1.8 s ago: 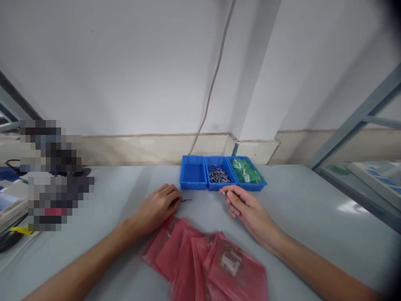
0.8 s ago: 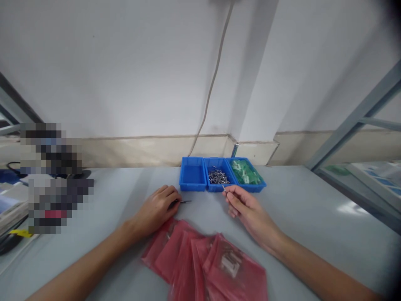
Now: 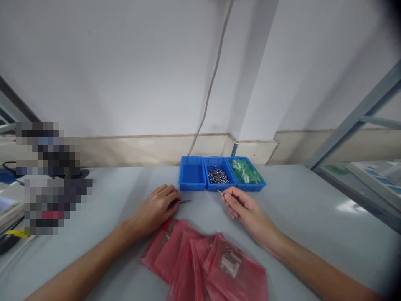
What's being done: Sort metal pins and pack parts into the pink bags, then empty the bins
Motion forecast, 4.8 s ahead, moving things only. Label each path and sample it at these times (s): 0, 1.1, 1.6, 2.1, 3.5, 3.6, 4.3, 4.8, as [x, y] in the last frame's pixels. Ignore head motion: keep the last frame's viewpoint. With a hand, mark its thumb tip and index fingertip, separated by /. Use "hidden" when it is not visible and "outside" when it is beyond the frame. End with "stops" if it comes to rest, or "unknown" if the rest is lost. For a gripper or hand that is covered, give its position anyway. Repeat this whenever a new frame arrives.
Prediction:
black tweezers: [179, 202] [179, 201] [179, 201] [184, 210] [184, 210] [183, 209] [181, 208] [181, 206]
thin silver-tipped hand tool: [223, 194] [228, 188] [230, 183] [202, 215] [212, 213] [212, 209] [218, 204] [219, 208]
left hand: [179, 202]/[180, 203] [178, 201]/[181, 203] [180, 201]/[183, 203] [189, 211]/[191, 211] [188, 210]/[189, 211] [187, 209]/[189, 212] [184, 206]/[190, 208] [185, 206]/[188, 204]
right hand: [225, 192]/[224, 202] [229, 186]/[232, 200] [230, 182]/[225, 183] [208, 225]/[196, 224] [214, 209]/[213, 216] [216, 206]/[215, 213] [219, 203]/[218, 205] [216, 206]/[219, 209]

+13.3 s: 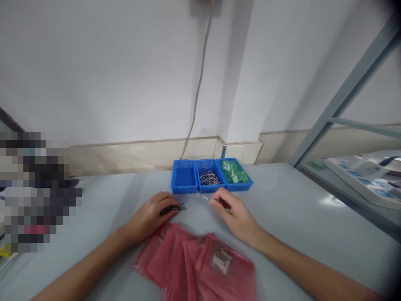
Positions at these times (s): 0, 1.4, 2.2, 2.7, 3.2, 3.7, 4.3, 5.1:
thin silver-tipped hand tool: [214, 201] [197, 212] [193, 215] [192, 214] [192, 214] [191, 214] [192, 214] [205, 211]
left hand: [176, 210]/[180, 208] [176, 210]/[180, 211] [179, 214]/[181, 217] stops
right hand: [211, 200]/[213, 207] [201, 226]/[187, 222] [200, 225]/[185, 222] [199, 225]/[185, 220] [199, 223]/[184, 218] [198, 224]/[183, 219] [200, 222]/[184, 219] [203, 213]/[194, 212]

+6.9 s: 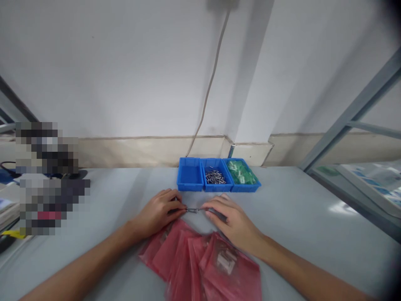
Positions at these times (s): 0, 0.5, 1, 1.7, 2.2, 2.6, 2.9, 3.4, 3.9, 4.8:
thin silver-tipped hand tool: [208, 210] [201, 212] [199, 213] [199, 214] [200, 214] [203, 213] [207, 212] [207, 212] [208, 212] [218, 192]
right hand: [208, 212]/[200, 210] [205, 220]/[192, 211] [207, 216]/[191, 211] [205, 216]/[192, 213] [206, 215]/[194, 215] [206, 215]/[198, 215] [208, 212]/[203, 213] [210, 212]/[203, 212] [212, 210]/[207, 215] [215, 192]/[217, 196]

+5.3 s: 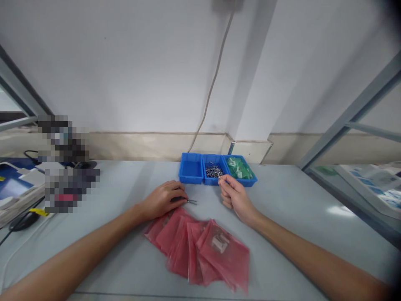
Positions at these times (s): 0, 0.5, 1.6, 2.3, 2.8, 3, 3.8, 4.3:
black tweezers: [184, 200] [185, 201] [185, 200] [184, 200] [185, 200] [184, 199] [182, 196] [179, 193]
thin silver-tipped hand tool: [222, 180] [219, 182] [217, 181] [201, 201] [198, 201] [197, 200] [211, 192] [213, 192]
left hand: [186, 201]/[188, 201] [186, 201]/[188, 200] [186, 200]/[189, 200] [186, 199]/[187, 201] [187, 200]/[187, 201] [187, 201]/[187, 202] [183, 196]/[182, 198] [182, 193]/[179, 192]
right hand: [219, 178]/[222, 186] [218, 180]/[220, 187] [215, 182]/[219, 191] [203, 211]/[194, 209] [204, 208]/[192, 205] [204, 205]/[193, 204] [212, 189]/[209, 197] [211, 192]/[208, 195]

